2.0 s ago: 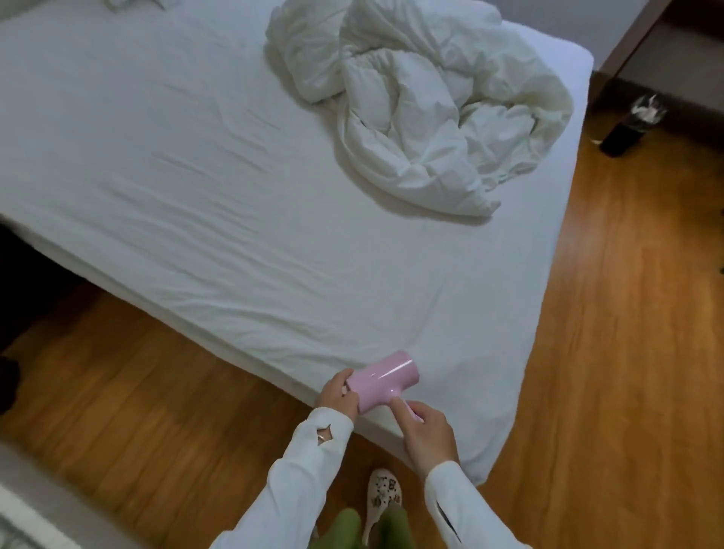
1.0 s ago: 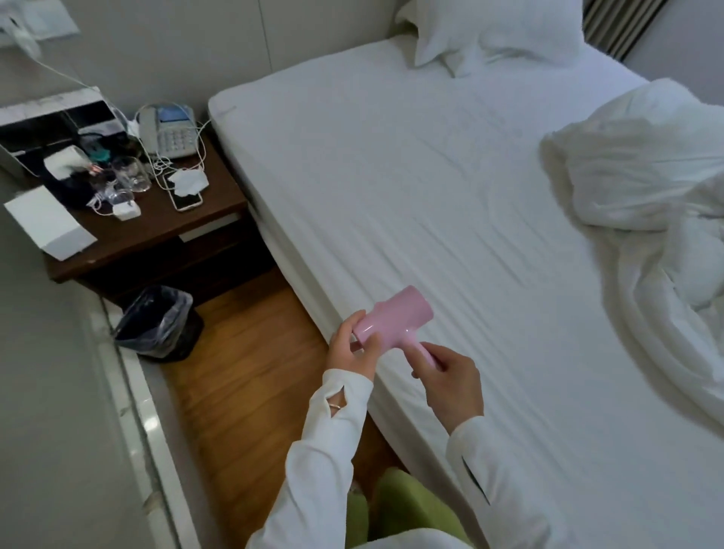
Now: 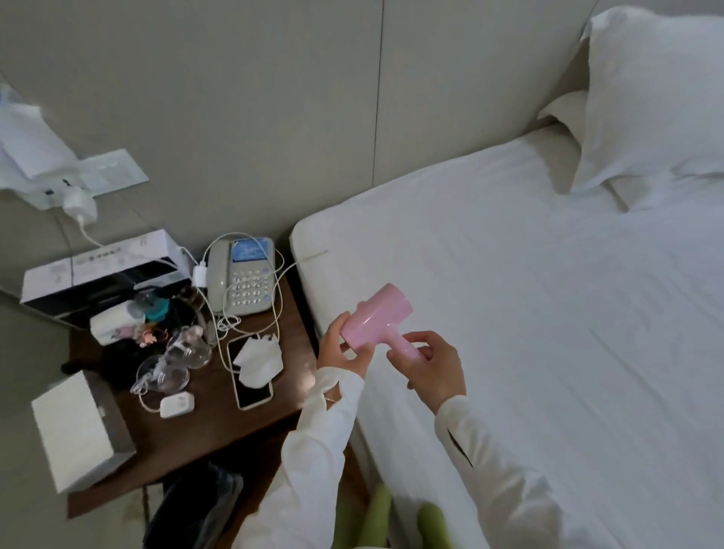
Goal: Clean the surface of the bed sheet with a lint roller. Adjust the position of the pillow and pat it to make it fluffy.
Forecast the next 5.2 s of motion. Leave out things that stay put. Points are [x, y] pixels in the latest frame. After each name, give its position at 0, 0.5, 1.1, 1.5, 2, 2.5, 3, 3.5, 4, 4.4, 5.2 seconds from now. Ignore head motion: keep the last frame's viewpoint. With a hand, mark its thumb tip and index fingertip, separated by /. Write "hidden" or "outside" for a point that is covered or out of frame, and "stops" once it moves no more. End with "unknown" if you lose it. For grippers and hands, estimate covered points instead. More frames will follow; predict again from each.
pink lint roller: [379, 320] [340, 220] [342, 234] stops
left hand: [370, 344]/[350, 313] [330, 236]/[321, 219] [334, 249]/[324, 231] [366, 249]/[354, 239] [486, 449]/[489, 440] outside outside unknown
right hand: [391, 354]/[401, 343] [342, 235]/[350, 234] [345, 258]/[359, 249] [389, 273]/[403, 274] [521, 529]/[519, 523] outside unknown

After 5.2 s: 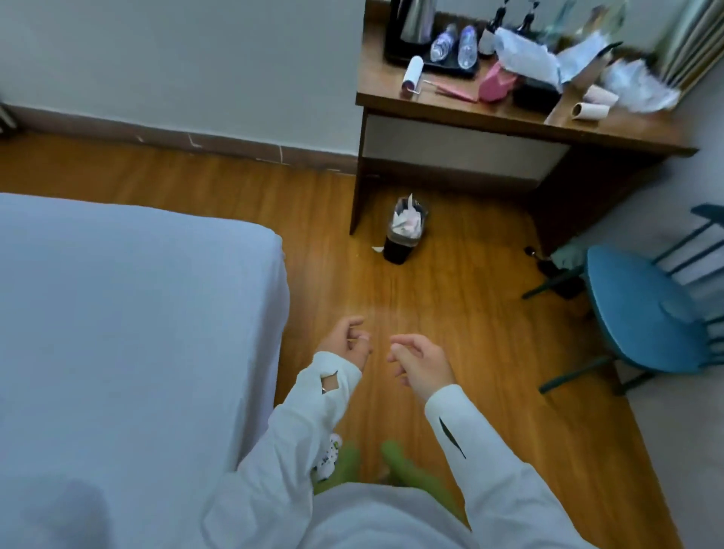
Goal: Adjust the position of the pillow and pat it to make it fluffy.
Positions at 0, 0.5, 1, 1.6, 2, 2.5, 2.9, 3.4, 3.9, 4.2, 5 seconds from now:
left hand: [361, 338]/[363, 321] [314, 148]/[303, 139] [211, 36]/[206, 34] outside outside outside outside outside outside outside outside
right hand: [395, 349]/[389, 341] [338, 126]/[334, 125] [224, 10]/[221, 12] outside outside outside outside outside outside outside outside

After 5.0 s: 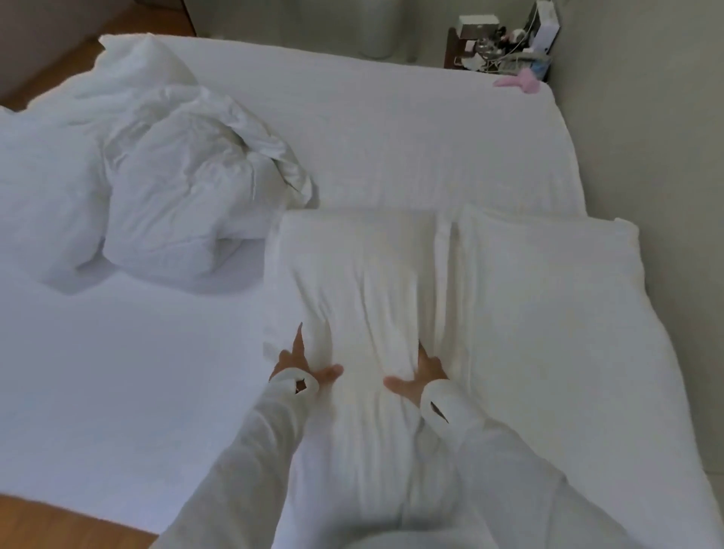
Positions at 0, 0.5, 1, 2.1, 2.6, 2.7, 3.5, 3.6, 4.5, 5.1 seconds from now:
white pillow: [362, 368] [367, 362] [372, 367] [372, 367] [349, 355] [346, 350] [111, 469] [11, 493] outside outside
left hand: [346, 366]/[297, 325] [336, 352]/[280, 337] [557, 397]/[490, 359] [464, 399]/[455, 380] [307, 376]/[262, 351] [312, 366]/[262, 338] [36, 472]/outside outside outside outside
right hand: [379, 379]/[419, 338] [376, 370]/[419, 338] [545, 393]/[619, 359] [545, 417]/[567, 385] [349, 359]/[407, 335] [362, 354]/[421, 333] [169, 424]/[208, 347] [77, 437]/[125, 332] outside outside

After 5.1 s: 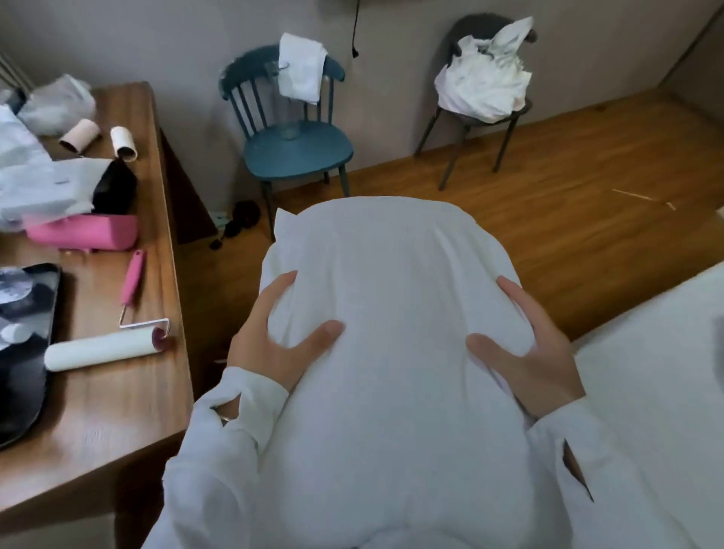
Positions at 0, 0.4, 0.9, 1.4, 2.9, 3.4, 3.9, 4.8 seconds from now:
white pillow: [394, 362] [417, 230] [506, 117] [611, 88] outside outside outside outside
left hand: [338, 318]/[293, 267] [385, 164]/[361, 145] [502, 50]/[483, 45] [626, 9]/[618, 8] outside outside outside unknown
right hand: [474, 330]/[502, 276] [472, 196]/[497, 169] [556, 78]/[575, 64] [668, 38]/[701, 42] outside outside outside unknown

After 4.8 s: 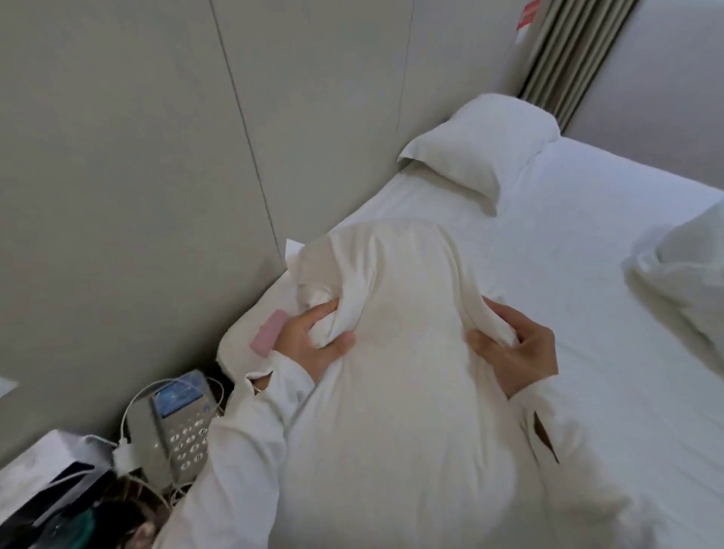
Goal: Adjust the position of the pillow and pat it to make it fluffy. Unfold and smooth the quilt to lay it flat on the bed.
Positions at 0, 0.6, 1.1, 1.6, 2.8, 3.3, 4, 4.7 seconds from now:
white pillow: [402, 374] [415, 248] [398, 269] [368, 273] [485, 211] stops
white quilt: [687, 272] [687, 272] [687, 272] [687, 272] [687, 272] [687, 272] [687, 272] outside
left hand: [353, 337]/[346, 300] [387, 163]/[386, 141] [372, 218]/[343, 210] [349, 222]/[337, 200] [461, 390]/[456, 374] [710, 399]/[695, 390] outside outside
right hand: [469, 335]/[474, 298] [450, 185]/[467, 169] [408, 237]/[437, 239] [390, 252]/[418, 233] [516, 448]/[522, 443] outside outside outside

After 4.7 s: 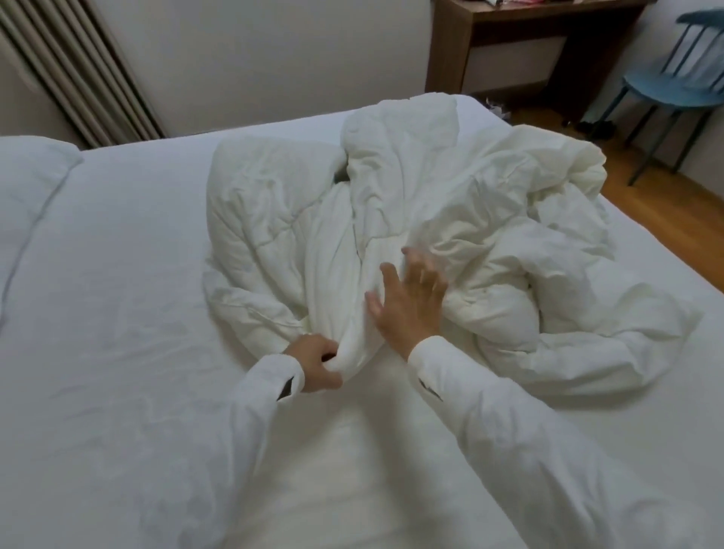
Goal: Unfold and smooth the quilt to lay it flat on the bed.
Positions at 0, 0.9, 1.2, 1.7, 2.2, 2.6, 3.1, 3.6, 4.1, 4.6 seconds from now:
white quilt: [424, 243] [399, 256] [391, 262] [386, 312] [375, 379] [375, 413] [368, 417] [339, 451] outside outside
left hand: [339, 382]/[334, 376] [349, 407]/[337, 347] [318, 359]/[303, 327] [348, 479]/[364, 430] outside [280, 493]/[249, 404] outside outside outside outside
right hand: [367, 298]/[385, 269] [352, 345]/[406, 311] [361, 407]/[343, 353] [378, 477]/[445, 389] outside/[450, 543] [580, 536]/[613, 486] outside outside outside outside

